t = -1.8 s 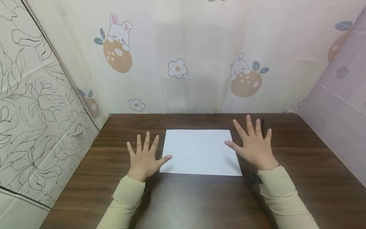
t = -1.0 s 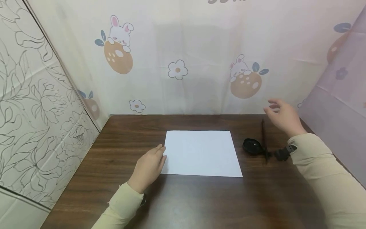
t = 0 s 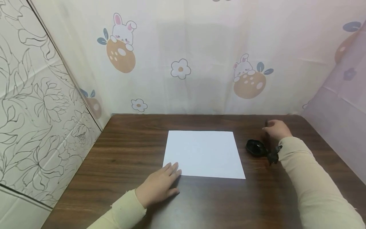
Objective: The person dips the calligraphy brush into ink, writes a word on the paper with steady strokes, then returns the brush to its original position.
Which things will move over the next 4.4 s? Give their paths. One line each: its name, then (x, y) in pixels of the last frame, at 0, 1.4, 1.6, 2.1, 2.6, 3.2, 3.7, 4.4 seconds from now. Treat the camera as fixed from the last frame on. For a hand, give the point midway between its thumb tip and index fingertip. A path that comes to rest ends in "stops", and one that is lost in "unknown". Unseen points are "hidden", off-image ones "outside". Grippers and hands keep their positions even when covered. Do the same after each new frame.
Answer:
dark calligraphy brush: (268, 142) (268, 141) (269, 138) (273, 127) (281, 111) (277, 106) (265, 113) (257, 119)
right hand: (274, 126) (277, 135) (277, 132) (282, 118) (290, 101) (284, 102) (271, 111) (264, 117)

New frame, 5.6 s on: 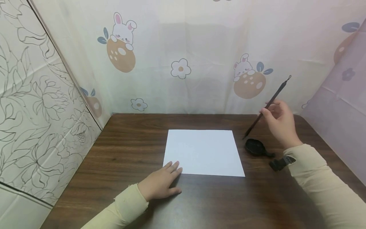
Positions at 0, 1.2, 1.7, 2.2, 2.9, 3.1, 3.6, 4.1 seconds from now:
dark calligraphy brush: (266, 108) (212, 103) (195, 104) (186, 111) (183, 118) (183, 118) (181, 120) (181, 121)
right hand: (270, 107) (216, 103) (198, 106) (189, 113) (186, 119) (186, 120) stops

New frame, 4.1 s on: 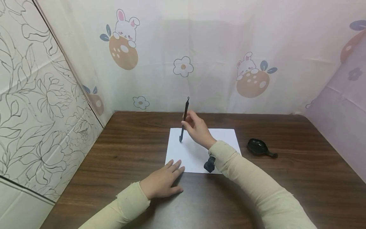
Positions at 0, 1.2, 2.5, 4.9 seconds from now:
dark calligraphy brush: (184, 120) (185, 121) (189, 115) (192, 119)
right hand: (187, 120) (188, 121) (193, 115) (196, 118)

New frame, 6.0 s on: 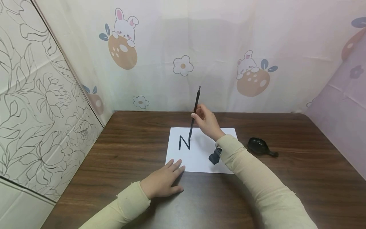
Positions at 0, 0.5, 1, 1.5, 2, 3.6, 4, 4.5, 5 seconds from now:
dark calligraphy brush: (194, 114) (194, 113) (195, 112) (200, 111) (200, 114) (203, 119) (203, 120) (206, 117) (206, 117)
right hand: (198, 113) (198, 112) (199, 111) (204, 111) (205, 115) (206, 119) (207, 120) (209, 116) (210, 116)

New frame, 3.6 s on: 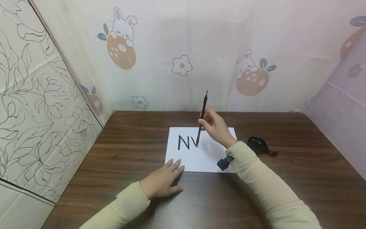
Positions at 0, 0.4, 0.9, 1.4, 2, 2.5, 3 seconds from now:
dark calligraphy brush: (202, 119) (202, 120) (205, 117) (205, 117) (207, 114) (208, 112) (208, 111)
right hand: (205, 119) (206, 120) (209, 116) (209, 116) (211, 114) (211, 112) (212, 110)

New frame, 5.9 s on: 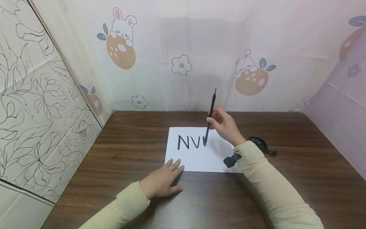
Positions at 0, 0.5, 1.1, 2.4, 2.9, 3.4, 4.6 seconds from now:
dark calligraphy brush: (210, 118) (210, 119) (217, 112) (221, 111) (220, 113) (219, 114) (217, 117)
right hand: (214, 117) (213, 119) (221, 111) (225, 111) (224, 113) (223, 114) (221, 115)

